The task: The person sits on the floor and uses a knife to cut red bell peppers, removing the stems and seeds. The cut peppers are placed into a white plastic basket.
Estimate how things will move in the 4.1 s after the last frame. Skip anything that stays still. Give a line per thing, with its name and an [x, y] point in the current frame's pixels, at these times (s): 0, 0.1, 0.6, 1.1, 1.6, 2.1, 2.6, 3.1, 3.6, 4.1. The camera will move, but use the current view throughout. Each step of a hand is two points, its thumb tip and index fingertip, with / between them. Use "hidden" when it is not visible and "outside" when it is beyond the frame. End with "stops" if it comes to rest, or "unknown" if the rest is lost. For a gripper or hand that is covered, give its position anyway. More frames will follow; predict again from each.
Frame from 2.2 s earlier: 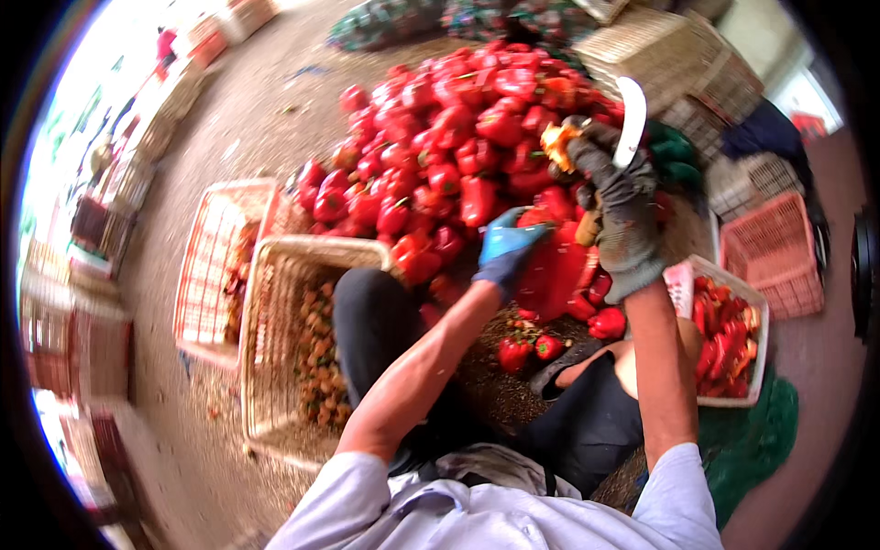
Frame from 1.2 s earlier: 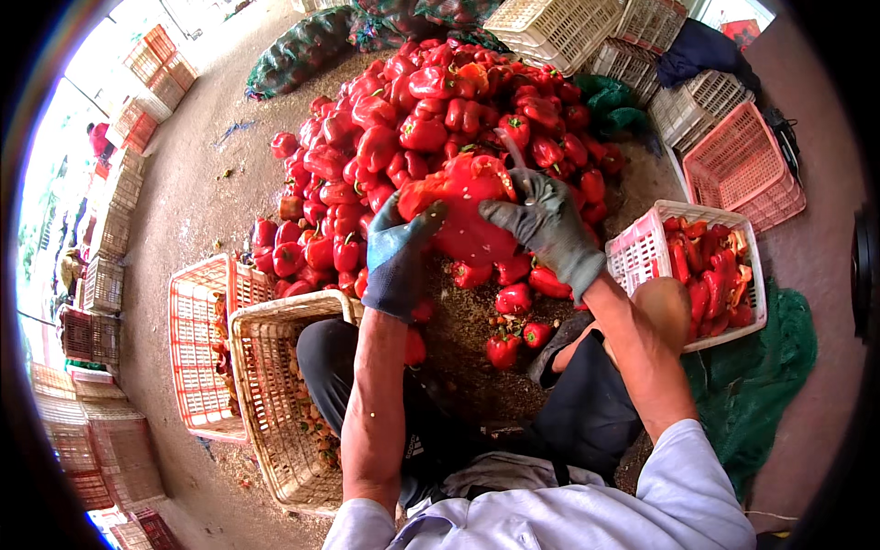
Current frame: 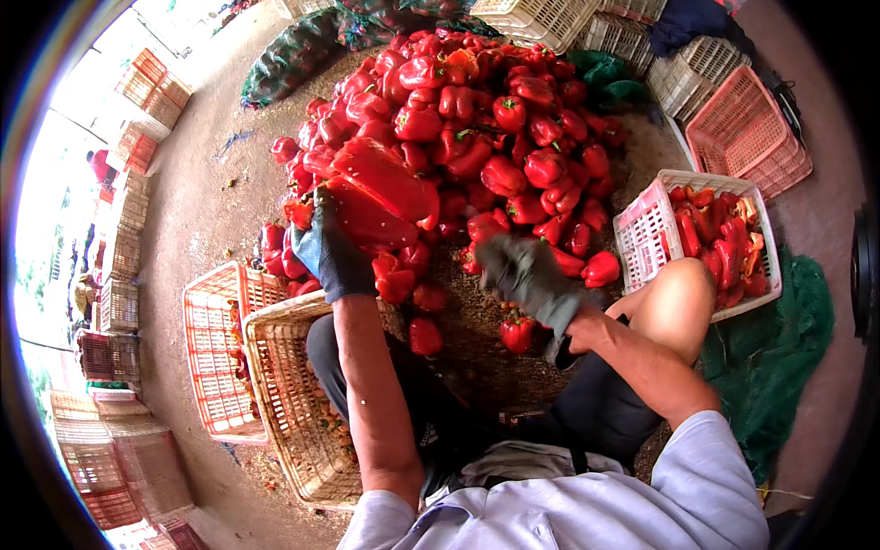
curved knife: [503, 173] [514, 170] [586, 140] [740, 145] [702, 202] [705, 207] [727, 188] [486, 169] [484, 165] [465, 224]
split red bell pepper: [374, 197] [396, 205] [546, 136] [704, 174] [683, 237] [684, 236] hidden hidden hidden hidden
red bell pepper with green stem: [523, 282] [523, 282] [523, 282] [523, 282] [523, 282] [548, 282] [546, 195] [442, 163] [442, 164] [397, 155]
left hand: [322, 191]/[326, 190] [342, 191]/[345, 188] [331, 209]/[352, 195] [673, 140]/[672, 125] [469, 256]/[465, 255] [552, 300]/[531, 293] [546, 224]/[533, 196] [459, 198]/[447, 161] [457, 194]/[440, 164] [406, 171]/[410, 160]
right hand: [480, 248]/[476, 253] [495, 195]/[486, 187] [537, 164]/[524, 168] [734, 166]/[727, 169] [690, 210]/[706, 200] [693, 212]/[706, 210] [723, 197]/[718, 191] [508, 187]/[512, 200] [498, 195]/[516, 211] [484, 235]/[499, 246]

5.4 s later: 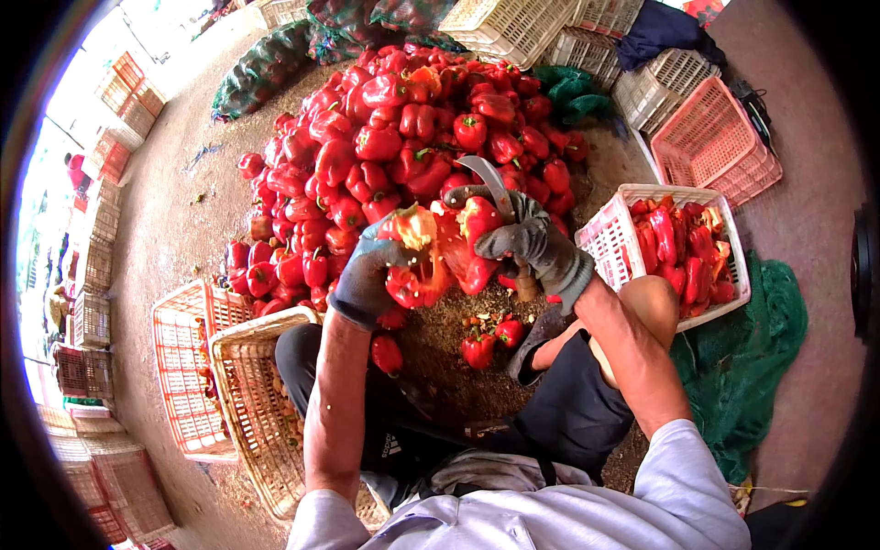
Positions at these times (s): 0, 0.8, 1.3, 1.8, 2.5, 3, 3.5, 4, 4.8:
curved knife: [495, 188] [482, 187] [530, 174] [547, 162] [688, 199] [650, 200] [666, 207] [503, 201] [476, 168]
red bell pepper with green stem: [440, 250] [439, 236] [481, 225] [477, 223] [687, 208] [636, 203] [643, 207] stops
orange-red bell pepper: [478, 352] [478, 352] [478, 352] [478, 352] [478, 352] [478, 352] [474, 320] [474, 205] [392, 215]
left hand: [408, 257]/[424, 215] [402, 211]/[394, 186] [241, 285]/[226, 262] [428, 256]/[421, 233] [628, 228]/[626, 211] [440, 300]/[436, 294] [477, 322]/[456, 304] [466, 237]/[425, 136] [381, 248]/[372, 158]
right hand: [486, 246]/[456, 201] [456, 239]/[448, 194] [518, 214]/[496, 195] [529, 217]/[501, 168] [669, 205]/[682, 190] [639, 208]/[637, 207] [647, 212]/[649, 208] [531, 222]/[527, 220] [478, 216]/[459, 155]

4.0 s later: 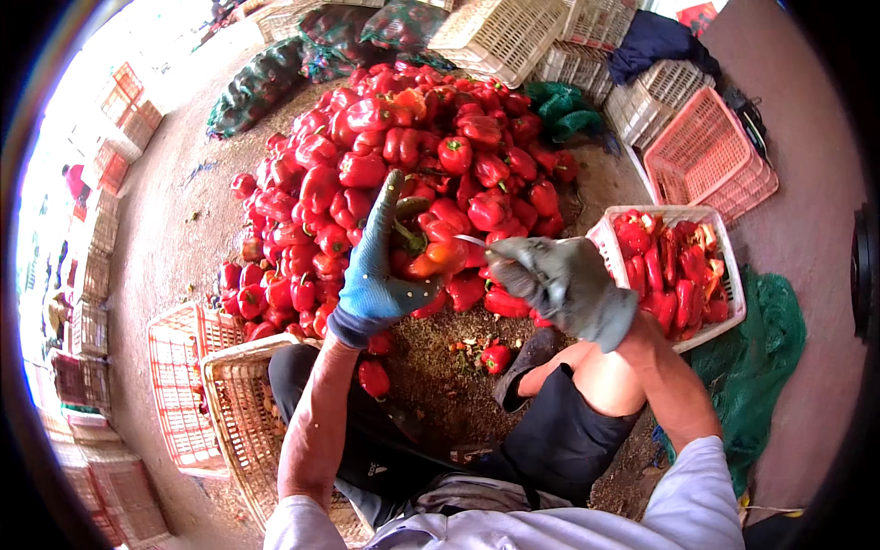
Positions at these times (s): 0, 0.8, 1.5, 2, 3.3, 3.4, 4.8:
curved knife: [474, 242] [439, 215] [448, 247] [486, 295] [483, 218] [479, 217] [470, 226]
orange-red bell pepper: [433, 257] [357, 271] [424, 274] [434, 257] [428, 249] [426, 248] [422, 241]
left hand: [440, 276]/[395, 175] [347, 297]/[343, 200] [403, 281]/[411, 249] [391, 302]/[387, 251] [401, 261]/[390, 232] [398, 257]/[386, 228] [414, 277]/[400, 243]
right hand: [501, 265]/[501, 260] [436, 269]/[428, 197] [423, 309]/[435, 239] [461, 237]/[451, 244] [436, 264]/[445, 226] [434, 264]/[444, 224] [430, 277]/[436, 237]

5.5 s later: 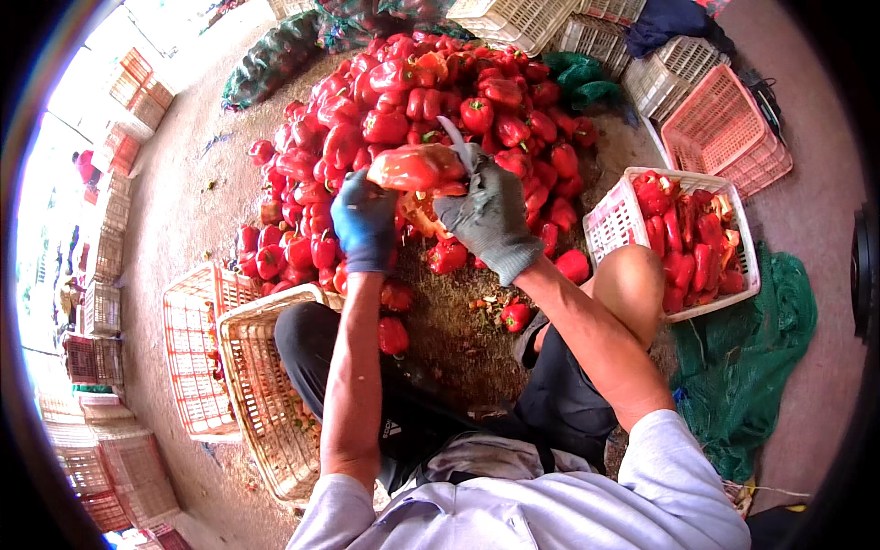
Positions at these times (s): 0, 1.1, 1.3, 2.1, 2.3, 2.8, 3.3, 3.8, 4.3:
curved knife: [459, 146] [742, 147] [735, 152] [813, 232] [795, 224] [756, 210] [725, 224] [725, 225] [676, 104]
orange-red bell pepper: [417, 175] [680, 141] [683, 137] [787, 214] [744, 224] [706, 229] stops
large red bell pepper: [512, 162] [512, 162] [512, 162] [512, 162] [512, 162] [512, 162] [512, 162] [506, 173] [584, 111]
left hand: [390, 179]/[386, 172] [612, 174]/[609, 123] [675, 171]/[662, 137] [426, 114]/[432, 99] [367, 116]/[370, 109] [371, 177]/[372, 175] [504, 170]/[512, 136] [508, 183]/[506, 156] [597, 151]/[559, 73]
right hand: [446, 188]/[452, 157] [691, 176]/[721, 135] [692, 167]/[708, 137] [785, 231]/[797, 218] [745, 253]/[757, 234] [740, 215]/[746, 216] [714, 225]/[723, 229] [715, 235]/[723, 232] [663, 141]/[660, 131]

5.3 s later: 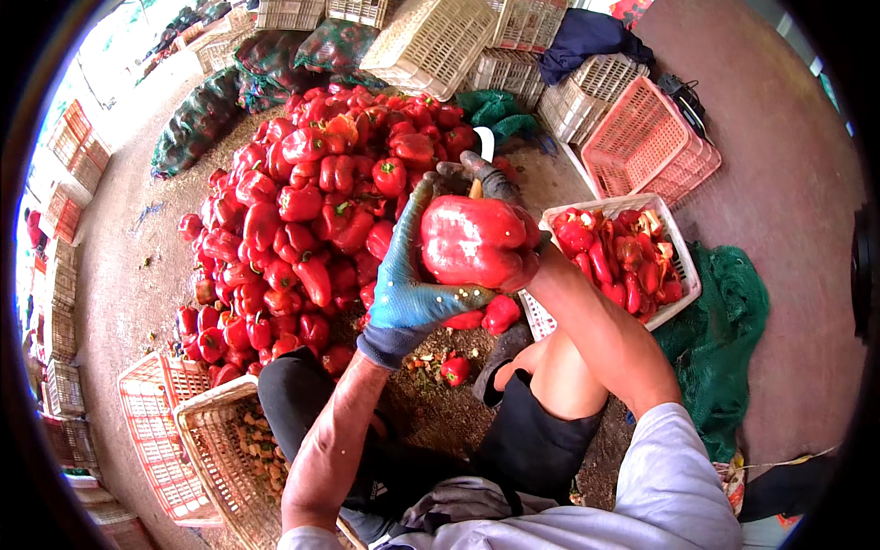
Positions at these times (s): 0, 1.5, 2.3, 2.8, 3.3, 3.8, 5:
curved knife: [485, 151] [391, 193] [434, 155] [431, 169] [434, 170] [420, 166] [441, 130]
large red bell pepper: [476, 242] [359, 189] [329, 208] [397, 243] [399, 237] [399, 213] [403, 189]
left hand: [491, 296]/[428, 185] [390, 213]/[327, 181] [315, 204]/[326, 195] [365, 238]/[373, 214] [338, 213]/[364, 191] [407, 247]/[399, 219] [399, 212]/[393, 211]
right hand: [475, 157]/[456, 172] [416, 215]/[418, 245] [423, 216]/[427, 188] [428, 242]/[403, 203] [425, 238]/[409, 208] [413, 230]/[422, 176] [425, 211]/[438, 153]

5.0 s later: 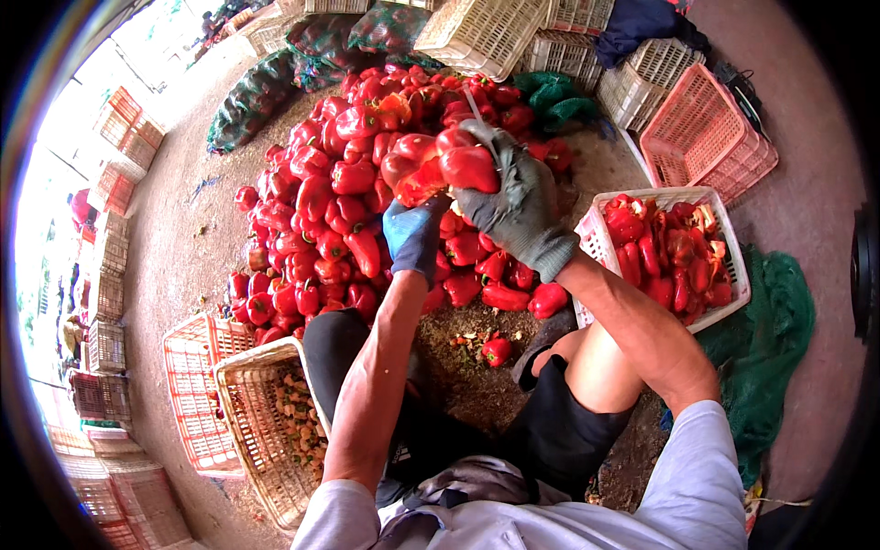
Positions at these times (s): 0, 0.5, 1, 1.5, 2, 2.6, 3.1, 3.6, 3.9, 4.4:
curved knife: [474, 109] [567, 120] [557, 103] [544, 88] [750, 214] [724, 204] [709, 199] [724, 207] [693, 151] [457, 145]
large red bell pepper: [440, 165] [482, 139] [476, 133] [451, 138] [736, 218] hidden hidden hidden hidden hidden
red bell pepper: [439, 219] [439, 219] [439, 219] [439, 219] [439, 219] [439, 219] [439, 219] [439, 219] [459, 213] [430, 149]
left hand: [440, 188]/[436, 187] [426, 190]/[419, 167] [264, 378]/[248, 349] [399, 154]/[407, 146] [619, 156]/[616, 125] [672, 267]/[656, 249] [519, 250]/[513, 226] [476, 263]/[470, 249] [472, 206]/[460, 184] [461, 166]/[406, 111]
right hand: [460, 187]/[473, 131] [528, 153]/[526, 139] [519, 147]/[515, 128] [504, 169]/[510, 133] [720, 224]/[740, 208] [675, 195]/[681, 202] [695, 204]/[706, 207] [707, 209]/[713, 215] [687, 165]/[678, 162] [474, 180]/[481, 198]

